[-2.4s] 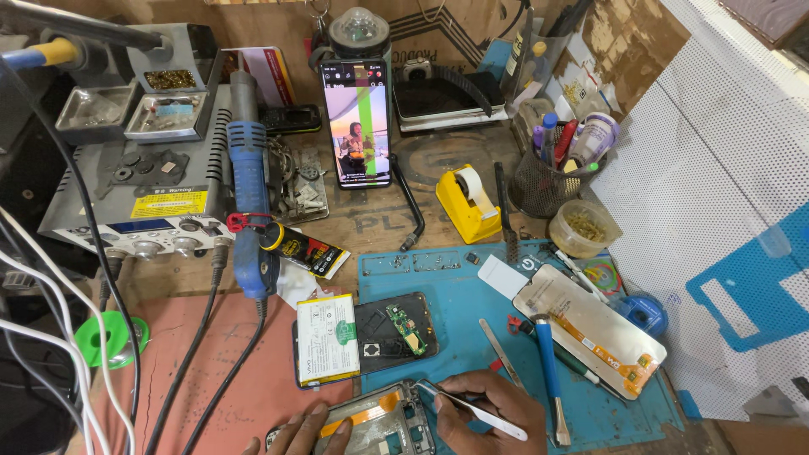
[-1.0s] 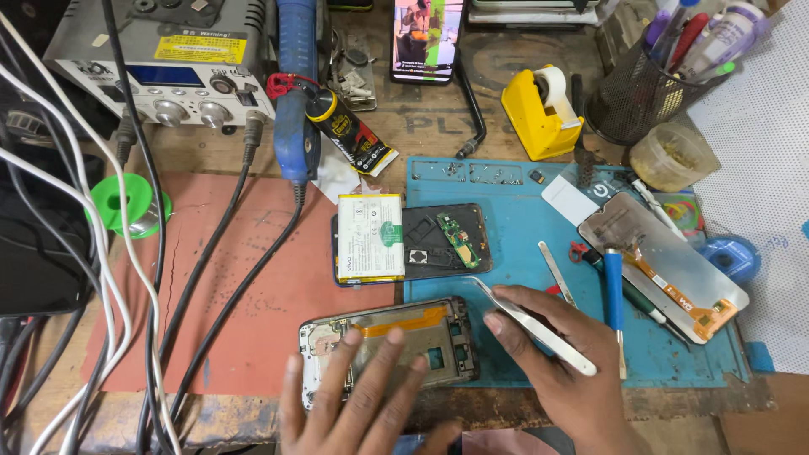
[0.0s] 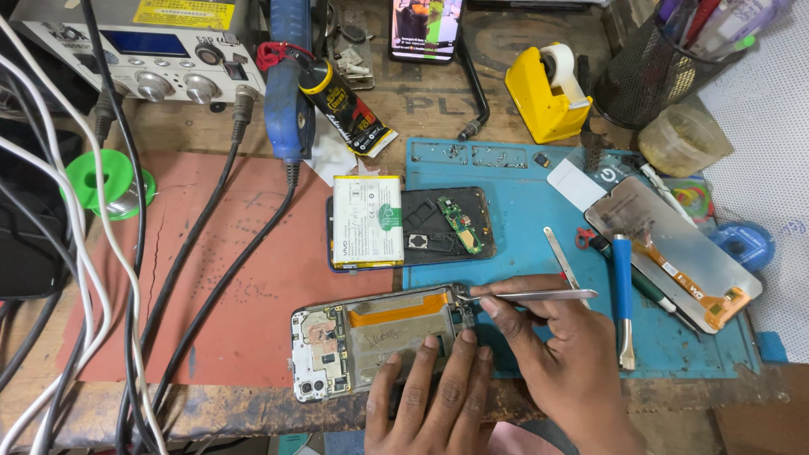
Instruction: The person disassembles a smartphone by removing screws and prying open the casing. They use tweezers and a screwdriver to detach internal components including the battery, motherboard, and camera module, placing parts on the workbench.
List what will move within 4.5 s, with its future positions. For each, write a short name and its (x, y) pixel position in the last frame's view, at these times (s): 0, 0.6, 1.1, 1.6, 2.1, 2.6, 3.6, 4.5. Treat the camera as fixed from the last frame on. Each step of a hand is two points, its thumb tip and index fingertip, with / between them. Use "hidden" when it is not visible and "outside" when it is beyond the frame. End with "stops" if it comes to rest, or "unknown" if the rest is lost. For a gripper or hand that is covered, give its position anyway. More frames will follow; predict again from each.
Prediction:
curved silver tweezers: (531, 296) (543, 300) (540, 305) (542, 305) (543, 306) (536, 307) (535, 328) (690, 299)
left hand: (484, 394)/(477, 356) (473, 389)/(478, 357) (469, 387)/(476, 358) (471, 387)/(478, 359) (468, 387)/(479, 361) (467, 384)/(476, 356) (470, 390)/(475, 360) (477, 393)/(471, 356)
right hand: (495, 309)/(497, 298) (501, 307)/(508, 296) (495, 312)/(504, 298) (498, 310)/(506, 298) (500, 310)/(508, 297) (495, 313)/(504, 299) (488, 324)/(498, 305) (644, 274)/(618, 303)

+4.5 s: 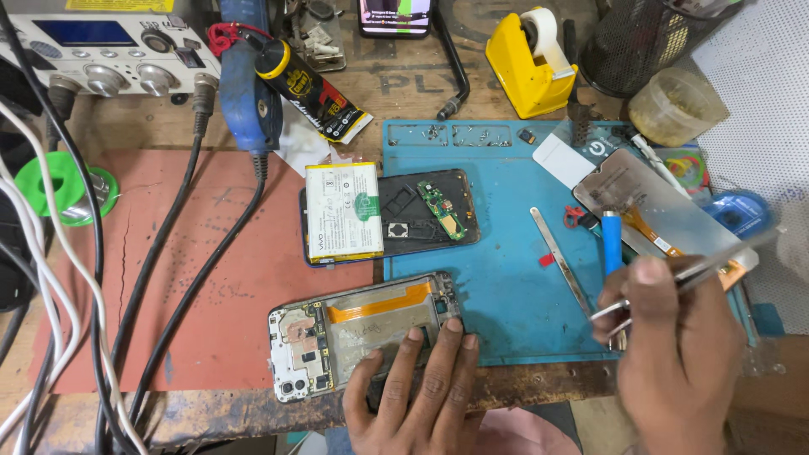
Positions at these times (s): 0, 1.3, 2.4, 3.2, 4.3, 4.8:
opened phone chassis with orange flex cable: (364, 335) (365, 329) (329, 314) (326, 325) (366, 325) (369, 324)
curved silver tweezers: (683, 276) (555, 227) stops
blue-handled metal brush tool: (612, 253) (526, 285) (495, 282) (530, 290) (563, 290) (536, 290)
left hand: (470, 378)/(463, 343) (474, 371)/(465, 334) (443, 345)/(438, 311) (440, 362)/(433, 318) (485, 370)/(470, 332) (484, 371)/(474, 334)
right hand: (635, 251)/(610, 282) (513, 295)/(520, 280) (428, 294)/(434, 283) (461, 277)/(473, 276) (501, 279)/(505, 268) (493, 293)/(492, 272)

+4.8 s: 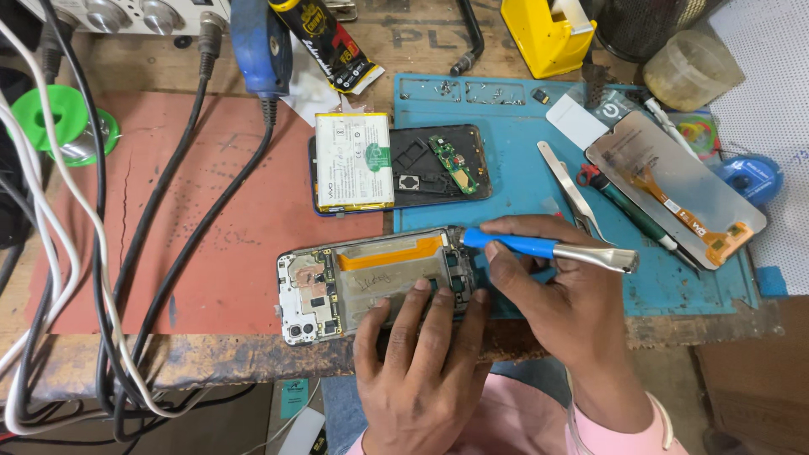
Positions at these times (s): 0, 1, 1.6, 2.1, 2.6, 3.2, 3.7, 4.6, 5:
curved silver tweezers: (569, 190) (569, 190) (637, 254) (553, 269) (548, 277) (560, 267) (553, 250) (555, 257) (548, 254)
blue-handled metal brush tool: (546, 248) hidden (629, 234) stops
right hand: (499, 256)/(499, 236) (571, 227)/(600, 194) (561, 244)/(572, 218) (503, 265)/(507, 245) (498, 274)/(502, 250) (509, 265)/(515, 238) (502, 263)/(515, 233) (500, 264)/(514, 242) (497, 265)/(510, 242)

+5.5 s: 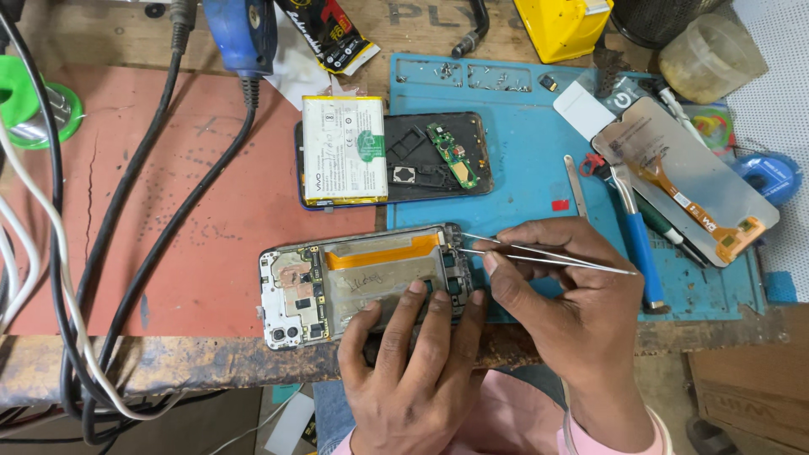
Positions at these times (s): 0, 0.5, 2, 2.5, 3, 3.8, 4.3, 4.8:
curved silver tweezers: (550, 257) (550, 260) (554, 260) (556, 253) (553, 267) (551, 250) (659, 268) (582, 224)
right hand: (495, 262)/(510, 238) (496, 265)/(513, 242) (499, 260)/(515, 239) (497, 256)/(514, 238) (491, 262)/(508, 243) (495, 257)/(509, 242) (602, 247)/(608, 229) (530, 218)/(558, 198)

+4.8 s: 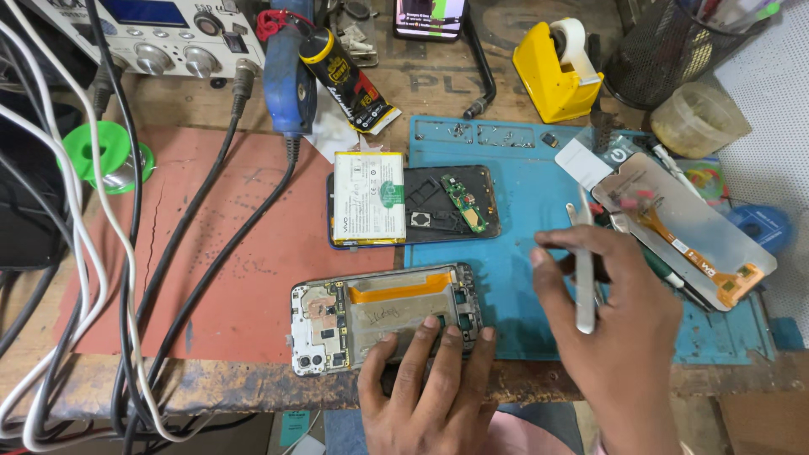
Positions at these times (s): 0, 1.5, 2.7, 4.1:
opened phone chassis with orange flex cable: (384, 317) (387, 313) (390, 314) (369, 429)
curved silver tweezers: (585, 265) (556, 299) (513, 295) (496, 370)
left hand: (489, 378)/(487, 339) (485, 390)/(473, 345) (353, 382)/(274, 267) (326, 301)/(412, 276)
right hand: (537, 259)/(562, 241) (572, 335)/(574, 302) (496, 335)/(512, 296) (457, 417)/(467, 390)

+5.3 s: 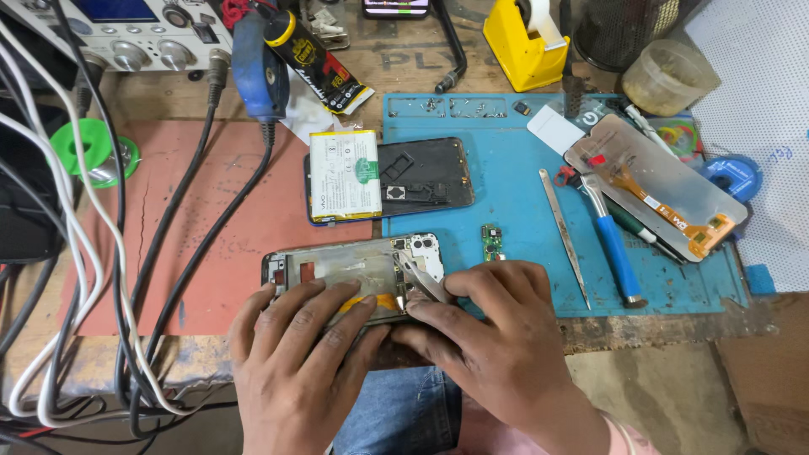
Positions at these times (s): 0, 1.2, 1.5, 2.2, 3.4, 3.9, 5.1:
curved silver tweezers: (427, 281) (525, 222) stops
green precision screwdriver: (628, 221) (639, 228) (655, 226) (679, 173) (510, 276) (494, 285) (490, 283)
left hand: (373, 336)/(359, 309) (414, 330)/(400, 305) (413, 324)/(402, 301) (417, 326)/(402, 301) (422, 325)/(405, 299) (419, 322)/(403, 299) (420, 332)/(413, 302)
right hand: (409, 343)/(416, 306) (634, 240)/(657, 213) (645, 234)/(673, 216) (681, 201)/(702, 189) (491, 294)/(566, 227) (494, 313)/(531, 253) (487, 320)/(526, 248)

